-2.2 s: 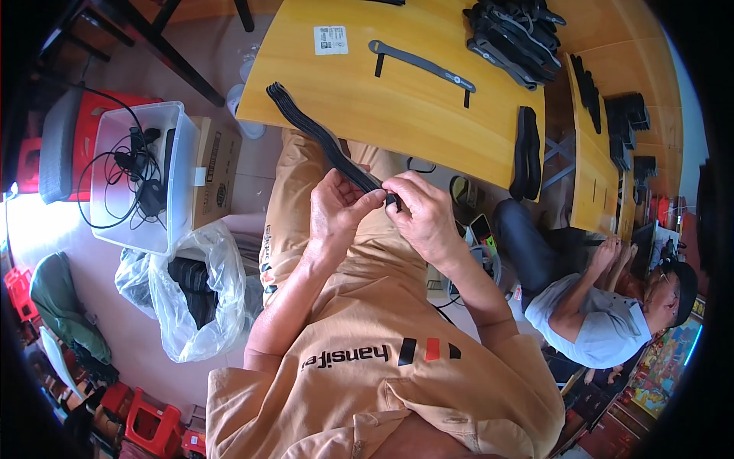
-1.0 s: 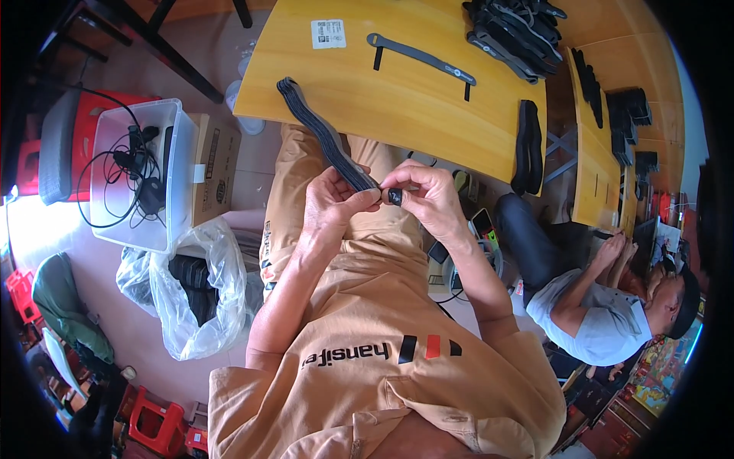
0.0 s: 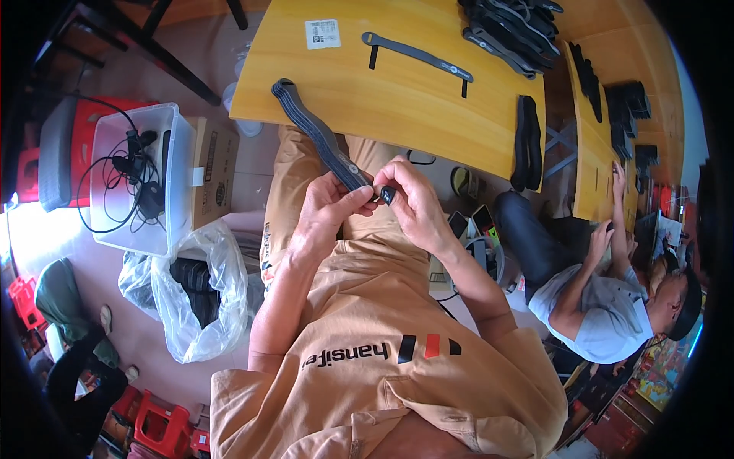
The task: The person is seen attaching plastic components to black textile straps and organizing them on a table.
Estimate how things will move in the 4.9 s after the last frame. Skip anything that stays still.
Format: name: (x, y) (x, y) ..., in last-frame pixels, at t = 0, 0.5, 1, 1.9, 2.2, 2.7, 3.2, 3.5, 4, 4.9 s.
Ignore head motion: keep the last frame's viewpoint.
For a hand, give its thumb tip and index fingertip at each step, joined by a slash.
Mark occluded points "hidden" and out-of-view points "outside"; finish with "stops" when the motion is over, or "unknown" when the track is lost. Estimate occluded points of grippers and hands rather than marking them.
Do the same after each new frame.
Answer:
bundle of dark gray straps: (323, 139) (350, 143) (356, 151) (363, 157) (392, 164) (374, 199) (371, 233) (328, 266) (267, 104) (319, 68)
gray strap with white logo: hidden hidden hidden hidden (390, 210) (391, 237) (411, 223) (494, 189) (485, 198) (467, 184)
left hand: (369, 187)/(370, 179) (373, 198)/(374, 199) (374, 215)/(379, 212) (361, 215)/(372, 220) (362, 228)/(370, 251) (365, 200)/(382, 201) (372, 248)/(380, 252) (314, 280)/(319, 288) (272, 111)/(271, 98) (461, 185)/(455, 195)
right hand: (390, 191)/(384, 185) (389, 211)/(392, 202) (390, 217)/(395, 228) (383, 219)/(386, 228) (403, 186)/(415, 212) (426, 208)/(389, 240) (458, 183)/(449, 217) (568, 161)/(561, 168) (557, 209)/(553, 226) (488, 191)/(485, 177)

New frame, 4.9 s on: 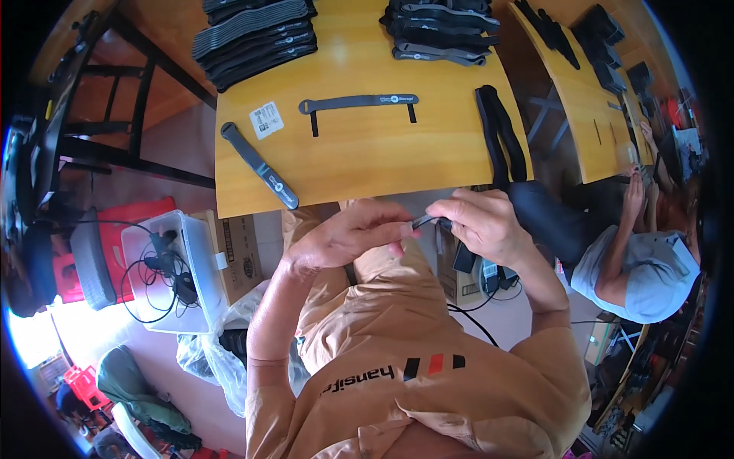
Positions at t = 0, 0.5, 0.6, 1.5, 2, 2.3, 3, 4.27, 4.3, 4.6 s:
gray strap with white logo: (422, 220) (381, 205) (381, 204) (363, 110) stops
left hand: (412, 226)/(417, 233) (400, 211)/(388, 214) (399, 212)/(389, 212) (309, 115)/(304, 118) stops
right hand: (451, 216)/(436, 209) (434, 194)/(425, 186) (436, 193)/(430, 188) (426, 113)/(425, 109) (428, 116)/(422, 111) (427, 115)/(423, 112) (430, 120)/(424, 117) (427, 116)/(424, 115) stops

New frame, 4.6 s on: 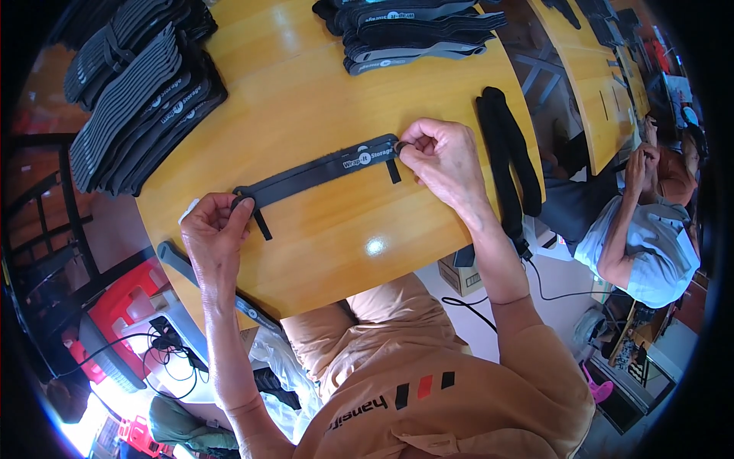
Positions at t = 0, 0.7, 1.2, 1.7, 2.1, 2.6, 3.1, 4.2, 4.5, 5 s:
bundle of dark gray straps: (192, 273) (192, 273) (192, 273) (192, 273) (192, 273) (192, 273) (192, 273) (270, 316) (279, 315) (282, 308)
gray strap with white logo: (319, 176) (319, 171) (312, 163) (308, 154) (306, 166) stops
left hand: (248, 200)/(243, 203) (246, 198)/(238, 205) (244, 184)/(234, 190) (227, 177)/(229, 180) (300, 204)/(259, 163) (312, 208)/(270, 160) (186, 340)/(186, 317) (314, 340)/(327, 335) (334, 341)/(337, 337) (346, 339)/(341, 335)
right hand: (405, 150)/(405, 149) (401, 148)/(404, 148) (399, 135)/(403, 137) (400, 124)/(396, 124) (363, 191)/(357, 152) (359, 183)/(369, 135) (335, 271)/(316, 246) (371, 342)/(351, 353) (374, 346)/(363, 347) (380, 341)/(363, 343)

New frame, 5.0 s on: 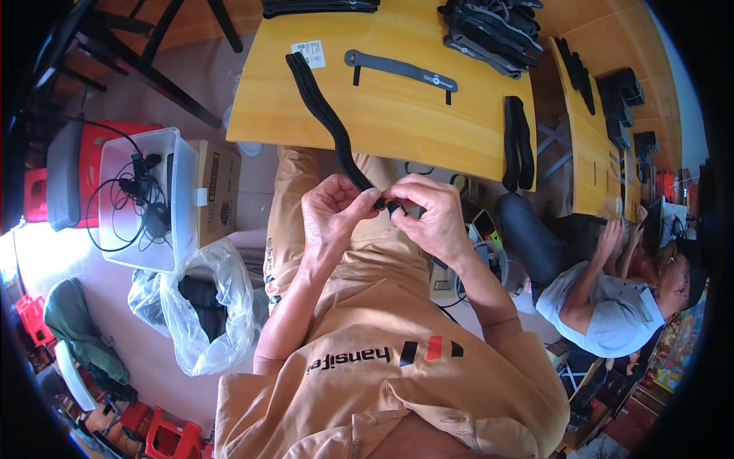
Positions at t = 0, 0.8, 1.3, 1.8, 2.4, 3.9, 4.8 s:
bundle of dark gray straps: (338, 132) (329, 136) (316, 140) (325, 141) (336, 143) (376, 152) (381, 149)
left hand: (372, 189)/(366, 189) (377, 197)/(369, 188) (368, 193)/(361, 186) (369, 194)/(366, 187) (379, 203)/(374, 192) (391, 222)/(382, 226) (391, 213)/(394, 227)
right hand: (399, 208)/(389, 194) (391, 202)/(388, 189) (386, 201)/(381, 185) (388, 202)/(378, 186) (396, 207)/(387, 199) (407, 234)/(400, 225) (413, 227)/(411, 226)

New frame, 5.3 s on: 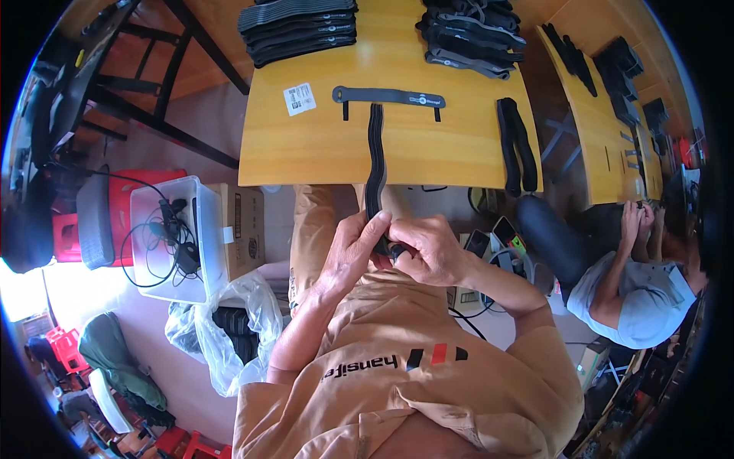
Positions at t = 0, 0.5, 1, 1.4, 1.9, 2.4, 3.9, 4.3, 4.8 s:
bundle of dark gray straps: (377, 172) (356, 168) (371, 177) (399, 190) (403, 205) (363, 186) (389, 237) (334, 299) (272, 163)
gray strap with white logo: hidden hidden hidden (398, 244) (387, 254) (382, 241) (403, 250) (489, 129) (464, 158)
left hand: (384, 210)/(388, 233) (374, 205)/(382, 229) (384, 234)/(388, 257) (378, 257)/(381, 284) (374, 247)/(390, 250) (363, 208)/(375, 221) (387, 262)/(396, 258) (323, 319)/(328, 322) (267, 156)/(289, 161)
right hand: (400, 250)/(405, 243) (393, 248)/(398, 237) (401, 247)/(399, 242) (427, 214)/(410, 242) (407, 256)/(410, 251) (385, 249)/(399, 246) (416, 248)/(410, 257) (565, 120)/(555, 116) (522, 175)/(506, 165)

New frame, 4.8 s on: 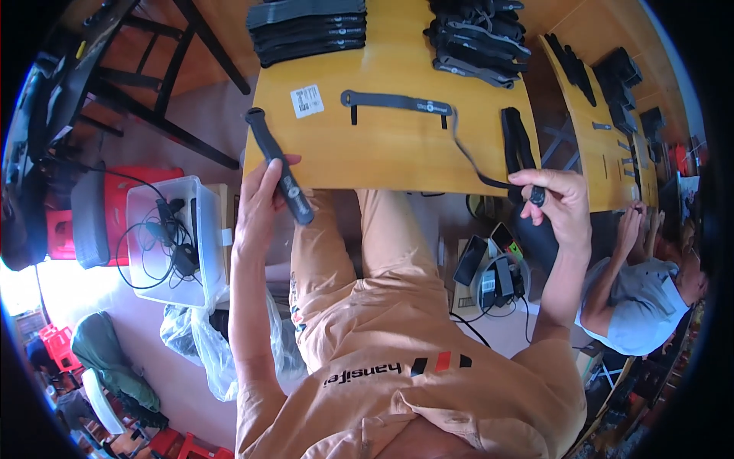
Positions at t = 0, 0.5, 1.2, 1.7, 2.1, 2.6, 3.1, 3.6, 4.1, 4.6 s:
bundle of dark gray straps: (279, 166) (281, 129) stops
gray strap with white logo: (474, 168) (463, 189) (403, 161) (397, 128) (395, 117) stops
left hand: (275, 159)/(296, 165) (297, 146)/(273, 134) (349, 169)/(346, 163) (339, 124)/(343, 121) (340, 112)/(336, 111) stops
right hand: (529, 186)/(514, 176) (517, 211)/(490, 200) (469, 162)/(466, 157) (459, 138)/(452, 132) (451, 126)/(450, 118) stops

